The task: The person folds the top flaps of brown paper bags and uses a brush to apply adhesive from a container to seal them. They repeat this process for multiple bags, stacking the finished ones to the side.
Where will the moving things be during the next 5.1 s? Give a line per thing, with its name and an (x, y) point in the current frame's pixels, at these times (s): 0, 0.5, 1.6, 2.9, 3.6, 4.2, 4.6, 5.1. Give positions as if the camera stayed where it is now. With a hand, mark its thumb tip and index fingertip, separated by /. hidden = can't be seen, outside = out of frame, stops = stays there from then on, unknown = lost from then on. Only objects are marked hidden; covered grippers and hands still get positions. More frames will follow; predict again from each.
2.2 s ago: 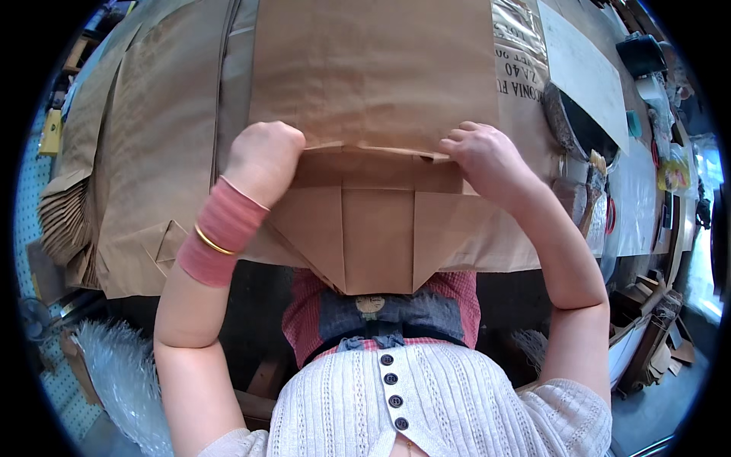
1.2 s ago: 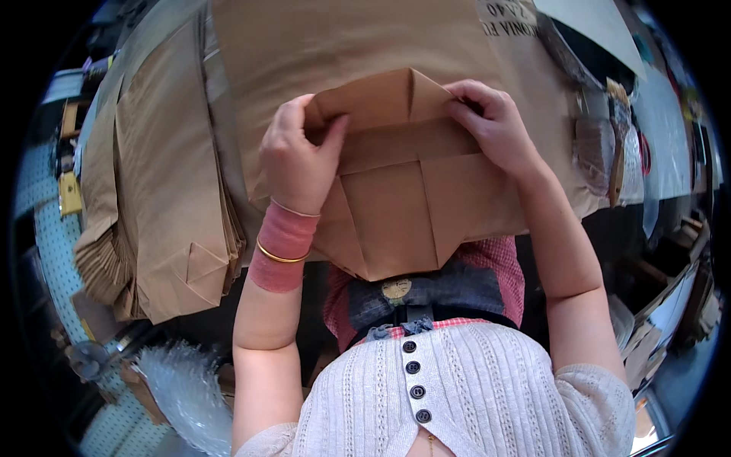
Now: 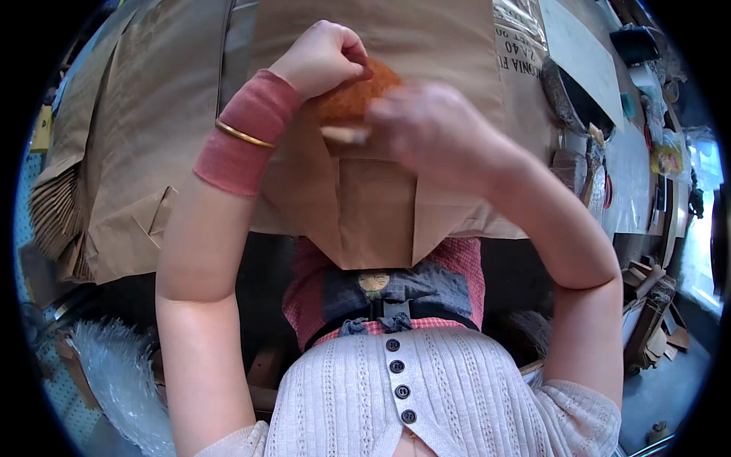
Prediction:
brown paper bag: (375, 103) (383, 97) (387, 76) (401, 57) (377, 84) (380, 89) (370, 93) (373, 93)
wooden-handled glue brush: (593, 169) (593, 169) (593, 169) (632, 136) (385, 131) (517, 140) (424, 133) (436, 129)
left hand: (366, 75)/(358, 71) (382, 188)/(380, 188) (328, 159)/(322, 139) (319, 204)/(329, 95) (355, 200)/(343, 87) (326, 203)/(319, 158) (328, 193)/(322, 159) (331, 135)/(322, 132)
right hand: (400, 149)/(398, 145) (449, 184)/(439, 165) (475, 153)/(474, 144) (637, 132)/(630, 127) (357, 131)/(357, 137) (514, 152)/(504, 137) (428, 150)/(418, 129) (421, 125)/(422, 136)

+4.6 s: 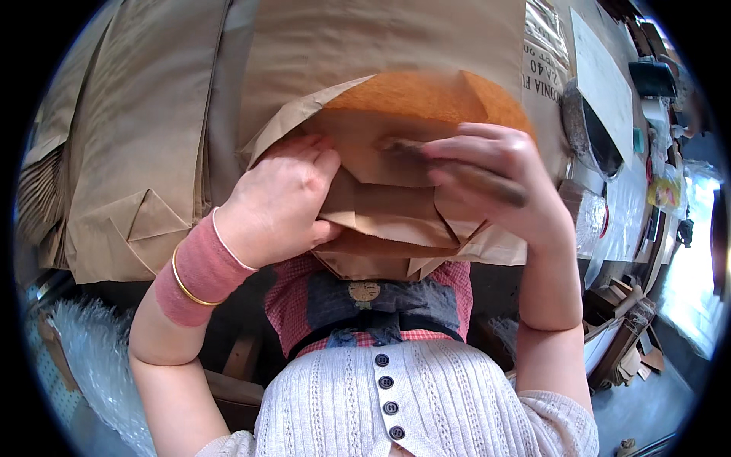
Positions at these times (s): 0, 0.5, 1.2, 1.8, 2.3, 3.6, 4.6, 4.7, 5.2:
wooden-handled glue brush: (451, 169) (468, 171) (525, 91) (457, 101) (482, 273) (417, 313) (479, 57) (473, 62) (436, 37)
left hand: (326, 206)/(323, 168) (334, 139)/(324, 134) (350, 128)/(354, 127) (348, 140)/(330, 87) (341, 157)/(343, 104) (338, 129)/(351, 103) (331, 147)/(338, 116) (338, 148)/(330, 118) (339, 138)/(329, 120)
right hand: (444, 176)/(435, 152) (443, 152)/(441, 163) (559, 122)/(540, 99) (491, 113)/(464, 90) (471, 277)/(472, 253) (419, 315)/(409, 301) (464, 54)/(462, 50) (457, 55)/(453, 50) (420, 28)/(424, 31)

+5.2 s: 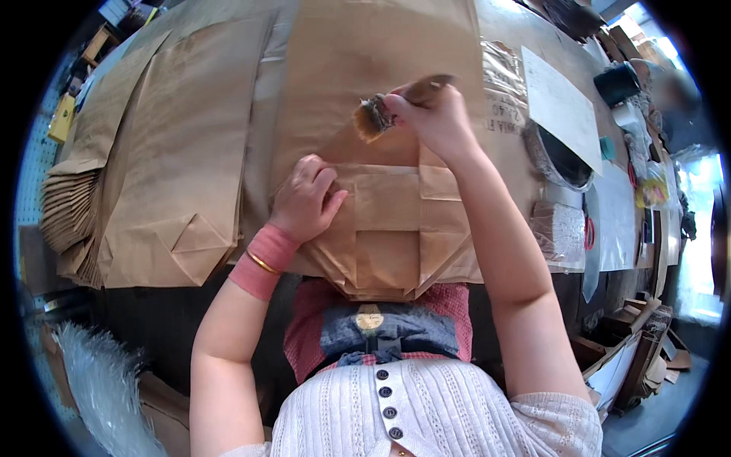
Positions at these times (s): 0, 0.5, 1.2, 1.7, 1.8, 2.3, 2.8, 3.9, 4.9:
brown paper bag: (383, 131) (383, 131) (375, 165) (376, 174) (376, 176) (376, 156) (371, 154) (333, 68) (179, 167)
wooden-handled glue brush: (400, 105) (561, 208) stops
left hand: (341, 192)/(332, 178) (318, 190)/(320, 174) (300, 205)/(310, 181) (311, 249)/(335, 238) (314, 259)/(334, 247) (324, 208)/(316, 206) (340, 176)/(316, 178) (325, 179)/(321, 162) (171, 256)/(168, 223)
right hand: (389, 100)/(393, 101) (565, 225)/(561, 208) (451, 225)/(439, 203) (451, 273)/(444, 252) (425, 283)/(420, 255) (431, 220)/(436, 217) (409, 184)/(432, 192) (433, 204)/(429, 182) (416, 196)/(411, 189)

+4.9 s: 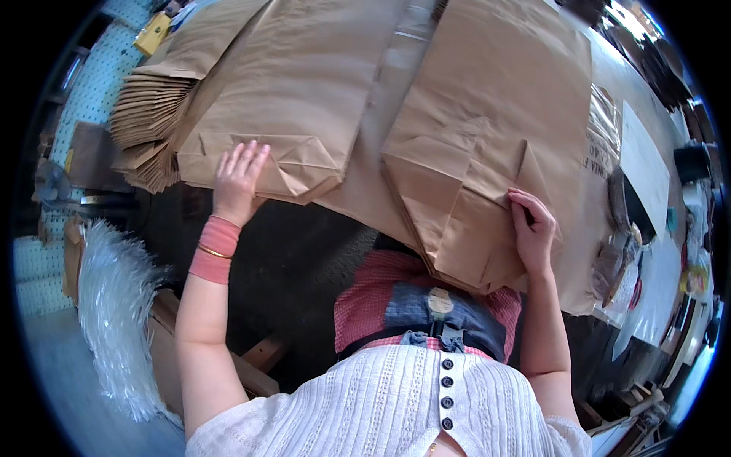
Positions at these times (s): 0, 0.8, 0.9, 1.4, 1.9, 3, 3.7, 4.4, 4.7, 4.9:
brown paper bag: (297, 97) (304, 74) stops
brown paper bag: (491, 137) (490, 157) (492, 158) (493, 156) (491, 160) (502, 164) (499, 162) (498, 162) (495, 164) (493, 170)
left hand: (254, 178)/(267, 145) (458, 157)/(444, 137) (425, 156)/(419, 147) (410, 184)/(444, 154) (421, 213)/(436, 152) (447, 151)/(465, 142) (454, 147)/(465, 138) (466, 142)/(463, 142) (461, 136)/(460, 134) (465, 148)/(468, 143)
right hand: (514, 201)/(511, 194) (521, 194)/(535, 176) (537, 209)/(541, 196) (513, 220)/(512, 185) (497, 252)/(530, 198) (465, 157)/(467, 161) (468, 164)/(469, 170) (477, 158)/(490, 148) (463, 203)/(466, 201) (471, 202)/(472, 199)

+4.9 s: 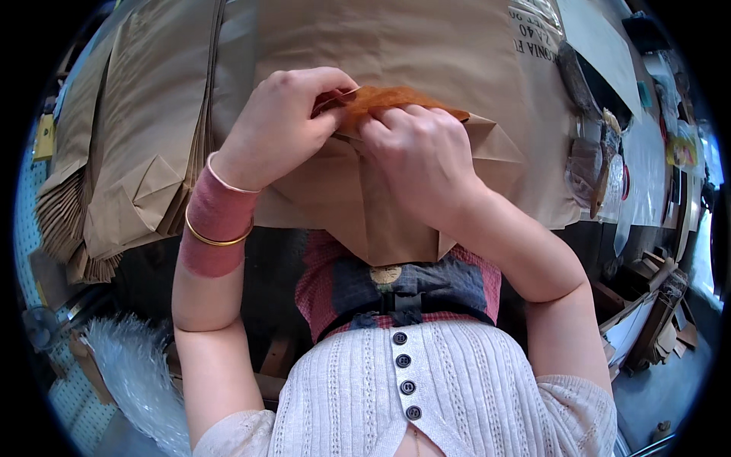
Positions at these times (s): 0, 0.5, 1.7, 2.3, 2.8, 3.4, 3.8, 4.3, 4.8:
brown paper bag: (388, 103) (388, 98) (398, 77) (402, 66) (405, 44) (410, 40) (396, 74) (400, 83) (401, 84)
wooden-handled glue brush: (605, 160) (605, 160) (605, 160) (605, 160) (631, 114) (642, 125) (543, 166) (536, 137) (496, 183)
left hand: (339, 90)/(343, 82) (387, 61)/(375, 53) (329, 181)/(350, 136) (351, 177)/(348, 134) (329, 201)/(333, 164) (352, 221)/(357, 100) (363, 210)/(356, 84) (373, 203)/(373, 95) (341, 202)/(337, 161)
right hand: (375, 154)/(377, 148) (379, 197)/(377, 160) (494, 208)/(478, 188) (581, 177)/(577, 150) (623, 107)/(623, 112) (648, 123)/(644, 117) (557, 147)/(548, 143) (504, 122)/(501, 130) (495, 187)/(484, 162)

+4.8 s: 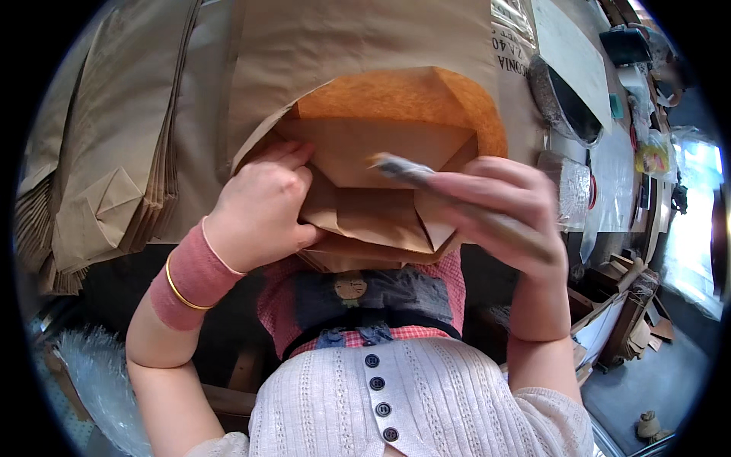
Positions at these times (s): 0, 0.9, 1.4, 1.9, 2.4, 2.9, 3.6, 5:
wooden-handled glue brush: (457, 203) (379, 165) (511, 148) (441, 98) (409, 106) (442, 274) (361, 286) (455, 68)
left hand: (301, 219)/(296, 178) (317, 136)/(303, 128) (320, 134)/(322, 134) (283, 128)/(262, 88) (324, 197)/(329, 142) (324, 165)/(325, 114) (319, 139)/(333, 114) (311, 154)/(325, 126)
right hand: (456, 206)/(446, 181) (369, 155)/(370, 162) (531, 147)/(517, 132) (474, 112)/(450, 90) (450, 118)/(423, 100) (444, 277)/(434, 257) (369, 279)/(348, 262) (438, 66)/(439, 64)

